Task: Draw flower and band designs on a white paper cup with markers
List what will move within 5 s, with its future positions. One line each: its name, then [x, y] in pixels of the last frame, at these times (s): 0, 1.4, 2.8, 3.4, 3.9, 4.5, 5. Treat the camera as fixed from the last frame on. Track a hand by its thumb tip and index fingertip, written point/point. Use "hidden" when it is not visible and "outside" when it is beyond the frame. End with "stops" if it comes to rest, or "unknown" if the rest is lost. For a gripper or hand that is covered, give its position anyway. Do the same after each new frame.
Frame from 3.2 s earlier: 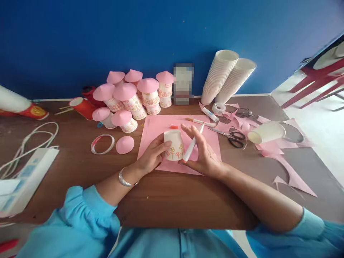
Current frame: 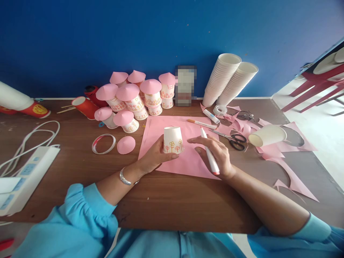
white marker with red end: [210, 153] [204, 149] [193, 103] [194, 104] [195, 104] [195, 109] [176, 102]
right hand: [195, 148]/[190, 138] [192, 145]/[188, 143] [190, 102]/[191, 94] [190, 101]/[189, 97] [188, 102]/[191, 96] [189, 113]/[185, 102] [176, 110]/[166, 100]

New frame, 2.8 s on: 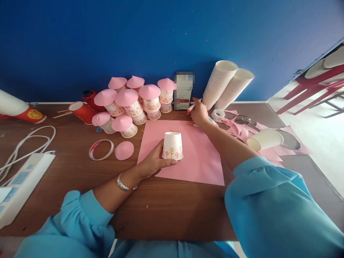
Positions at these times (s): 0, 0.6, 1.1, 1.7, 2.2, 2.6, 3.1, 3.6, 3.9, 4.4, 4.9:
white marker with red end: [192, 108] [193, 108] [194, 108] [194, 113] [175, 106] [174, 106] [179, 101] [179, 83] [164, 75] [160, 73] [154, 74]
right hand: [189, 106]/[190, 99] [189, 106]/[188, 101] [187, 106]/[190, 100] [188, 117]/[184, 106] [175, 114]/[165, 104] [174, 112]/[165, 106] [178, 110]/[169, 101] [178, 91]/[166, 85] [168, 87]/[159, 81] [176, 84]/[156, 82] [161, 83]/[155, 85]

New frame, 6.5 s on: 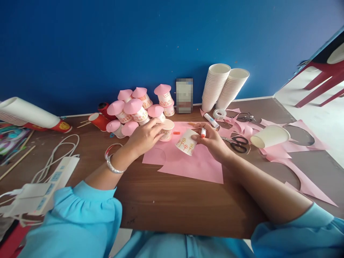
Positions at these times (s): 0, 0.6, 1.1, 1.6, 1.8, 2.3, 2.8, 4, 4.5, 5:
white marker with red end: [203, 133] [194, 136] [187, 110] [157, 88] [154, 86] [150, 90] [150, 89] [196, 121] [197, 139] [198, 139]
paper cup house with wide pink roof: [166, 130] [161, 118] [161, 119] [150, 102] stops
left hand: [162, 132]/[166, 129] [153, 129]/[152, 127] [156, 129]/[153, 127] [155, 128]/[155, 126] [157, 130]/[156, 128] [158, 131]/[157, 129] [158, 131]/[157, 129] [166, 138]/[164, 131] [183, 154]/[179, 132] [186, 153]/[182, 136]
right hand: [192, 135]/[194, 128] [185, 146]/[181, 134] [171, 129]/[174, 106] [152, 107]/[146, 90] [152, 104]/[145, 90] [152, 106]/[144, 93] [153, 104]/[144, 93] [191, 119]/[187, 115] [196, 145]/[189, 138] [196, 145]/[189, 139]

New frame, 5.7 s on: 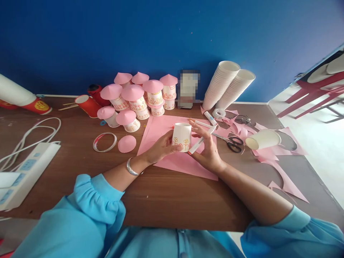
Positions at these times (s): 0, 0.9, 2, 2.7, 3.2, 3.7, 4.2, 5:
white paper cup with flower drawings: [182, 137] [174, 131] [176, 134] stops
white marker with red end: [203, 139] [220, 143] [196, 149] [213, 157] [207, 158] stops
left hand: [185, 148]/[188, 133] [178, 145]/[180, 131] [179, 144]/[183, 131] [185, 150]/[182, 133] [188, 150]/[181, 135] [190, 148]/[183, 137] stops
right hand: [184, 149]/[191, 130] [207, 141]/[196, 135] [179, 153]/[183, 137] [196, 148]/[185, 142] [189, 150]/[190, 151] [186, 151]/[185, 149] [186, 150]/[186, 149] [188, 151]/[188, 150]

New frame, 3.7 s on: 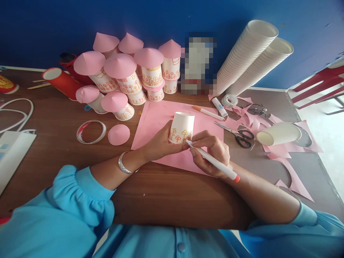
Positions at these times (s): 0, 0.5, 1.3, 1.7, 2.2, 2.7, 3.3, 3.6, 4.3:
right hand: [190, 148]/[191, 148] [190, 147]/[191, 148] [193, 148]/[195, 149] [191, 146]/[192, 147] [191, 144]/[193, 146] [194, 144]/[197, 144] [191, 146]/[191, 147] [190, 146]/[191, 147] [190, 149]/[190, 150]

